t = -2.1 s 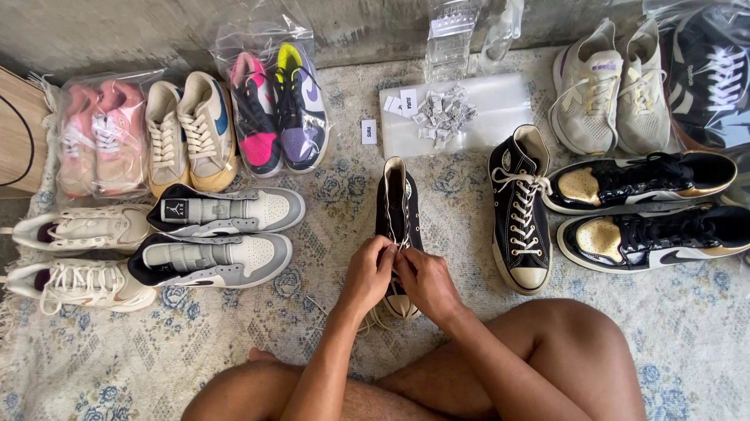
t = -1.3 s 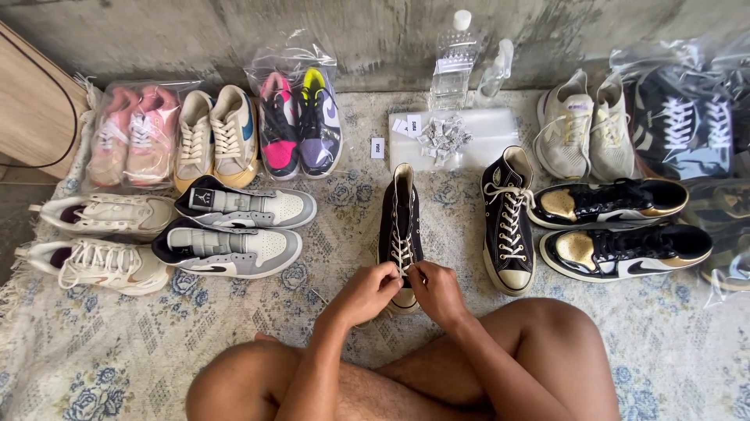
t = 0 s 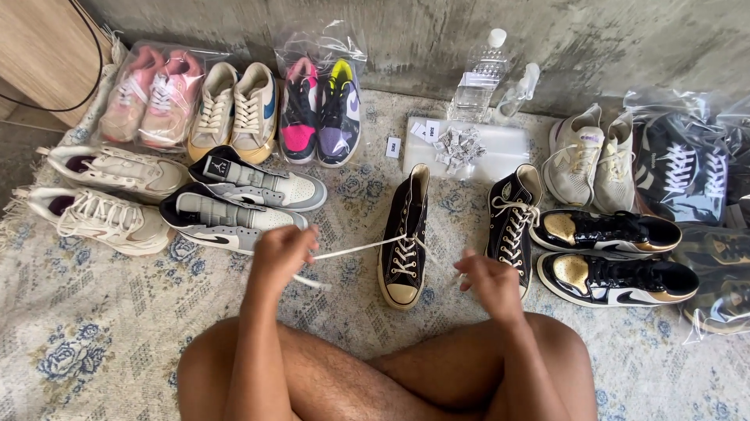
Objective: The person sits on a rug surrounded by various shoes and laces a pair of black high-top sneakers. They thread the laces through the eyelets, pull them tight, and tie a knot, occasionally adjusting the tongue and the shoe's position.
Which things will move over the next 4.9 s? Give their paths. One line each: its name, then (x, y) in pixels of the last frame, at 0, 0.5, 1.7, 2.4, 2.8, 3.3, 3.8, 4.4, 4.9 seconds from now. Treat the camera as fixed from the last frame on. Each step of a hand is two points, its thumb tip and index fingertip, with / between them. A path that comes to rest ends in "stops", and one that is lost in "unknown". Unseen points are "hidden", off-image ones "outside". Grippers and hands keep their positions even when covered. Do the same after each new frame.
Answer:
black high-top sneaker: (405, 239) (408, 229) (416, 228) (412, 232) (415, 228) (413, 226) (417, 225) stops
white shoelace: (402, 244) (405, 241) (414, 258) (409, 263) (410, 254) (413, 252) (414, 253) (415, 258) (419, 246)
left hand: (316, 230)/(315, 250) (401, 240)/(395, 230) (402, 281)/(400, 283) (385, 311)/(372, 310) (405, 260)/(391, 261) (410, 236)/(404, 239) (416, 245)/(407, 244) (412, 249)/(407, 245) (411, 252)/(409, 253)
right hand: (464, 249)/(454, 272) (413, 237)/(423, 233) (415, 284)/(420, 288) (407, 311)/(424, 319) (406, 322)/(416, 327) (397, 319)/(404, 322) (397, 314)/(402, 316) (407, 308)/(410, 310) (428, 269)/(427, 278)

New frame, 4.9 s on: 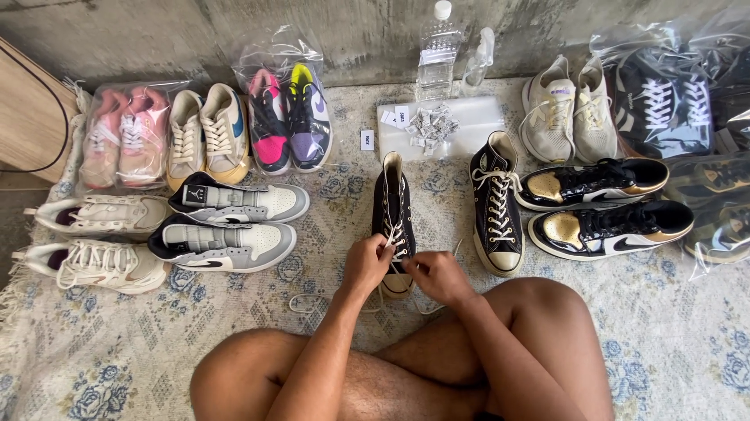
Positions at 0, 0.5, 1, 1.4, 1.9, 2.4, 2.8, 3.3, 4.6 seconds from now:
white shoelace: (396, 243) (396, 245) (393, 247) (390, 256) (377, 252) (366, 248) (365, 254) (364, 258) (389, 241)
left hand: (390, 251)/(389, 252) (397, 270)/(396, 273) (407, 293)/(399, 302) (366, 299)/(363, 312) (314, 235)/(321, 253) (232, 222)/(246, 230) (185, 239)/(199, 241) (158, 253)/(177, 255) (391, 239)/(390, 245)
right hand: (408, 265)/(409, 274) (395, 249)/(401, 237) (396, 249)/(399, 245) (402, 253)/(401, 248) (401, 255)/(402, 248) (410, 250)/(408, 245) (409, 254)/(407, 249) (409, 253)/(408, 248) (394, 264)/(391, 260)

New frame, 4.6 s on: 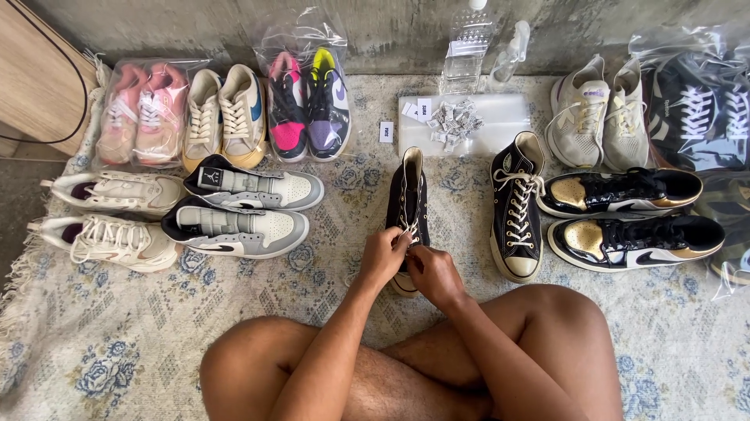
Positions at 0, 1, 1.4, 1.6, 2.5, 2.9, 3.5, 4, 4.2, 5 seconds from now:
left hand: (410, 237)/(408, 244) (411, 253)/(409, 256) (409, 266)/(406, 274) (417, 273)/(413, 281) (414, 282)/(407, 288) (382, 287)/(379, 291) (405, 239)/(399, 226) (416, 251)/(410, 250) (413, 252)/(408, 254) (404, 241)/(408, 248)
right hand: (411, 263)/(408, 259) (413, 246)/(411, 244) (407, 248)/(408, 253) (411, 246)/(419, 229) (410, 252)/(411, 251) (411, 258)/(412, 262) (411, 268)/(416, 273) (402, 275)/(409, 280) (401, 279)/(407, 285) (397, 295)/(404, 300)

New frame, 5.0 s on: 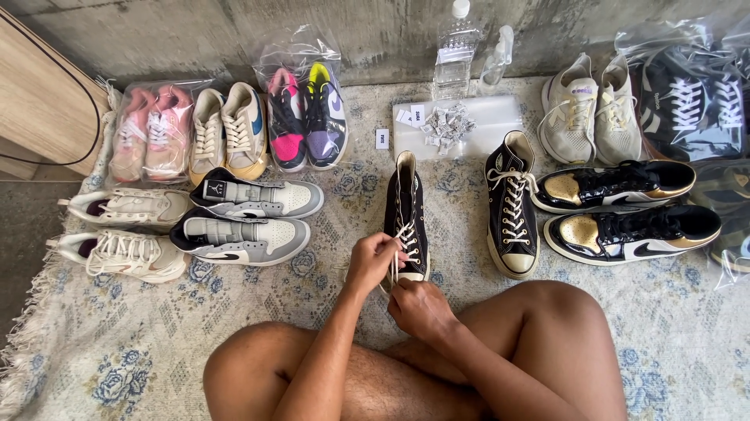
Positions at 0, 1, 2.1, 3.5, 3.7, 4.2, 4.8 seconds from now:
left hand: (399, 245)/(403, 251) (391, 260)/(388, 268) (348, 234)/(351, 225) (397, 233)/(395, 234) (392, 230)/(390, 232) (388, 245)/(385, 243) (385, 244)/(385, 248)
right hand: (394, 298)/(402, 303) (443, 295)/(445, 302) (622, 263)/(606, 279) (598, 278)/(564, 300) (617, 269)/(584, 286) (554, 233)/(526, 250) (417, 266)/(430, 253)

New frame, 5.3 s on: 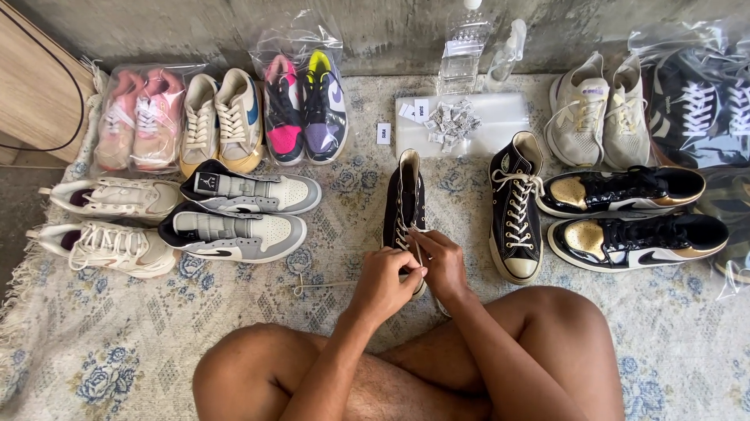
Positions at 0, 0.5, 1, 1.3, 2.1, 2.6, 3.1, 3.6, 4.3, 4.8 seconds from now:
left hand: (418, 273)/(415, 274) (409, 245)/(418, 226) (402, 243)/(407, 243) (387, 248)/(388, 246) (395, 243)/(397, 245) (337, 260)/(339, 266) (328, 259)/(326, 262) (392, 242)/(394, 228) (407, 255)/(409, 258) (411, 262)/(412, 268)
right hand: (410, 242)/(409, 233) (417, 234)/(417, 230) (439, 223)/(436, 222) (448, 223)/(445, 220) (438, 233)/(435, 231) (454, 230)/(451, 224) (502, 220)/(497, 212) (450, 234)/(447, 229) (423, 251)/(425, 228) (420, 253)/(414, 250)

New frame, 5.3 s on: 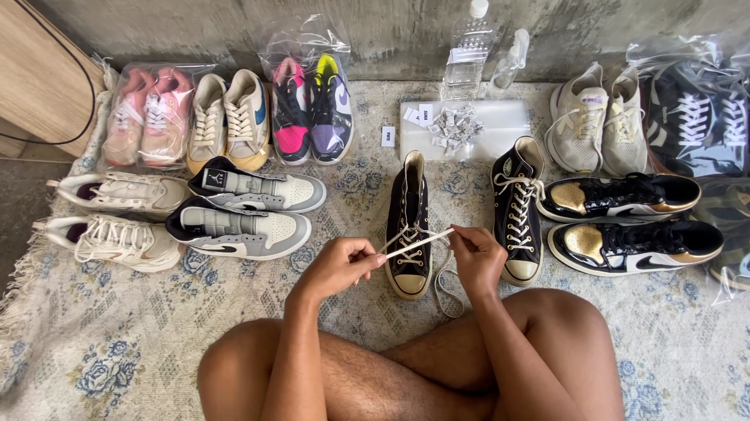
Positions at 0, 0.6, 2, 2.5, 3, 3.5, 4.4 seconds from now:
white shoelace: (411, 246) (409, 244) (419, 232) (418, 232) (415, 233) (402, 229) (399, 234)
left hand: (378, 262)/(378, 268) (343, 278)/(346, 275) (410, 214)/(413, 203) (410, 217)/(413, 210) (408, 223)/(407, 224) (366, 222)/(367, 222) (374, 251)/(374, 252)
right hand: (457, 232)/(455, 225) (475, 224)/(478, 218) (428, 211)/(431, 207) (422, 214)/(422, 208) (417, 217)/(421, 209) (417, 224)/(420, 205) (409, 223)/(411, 225)

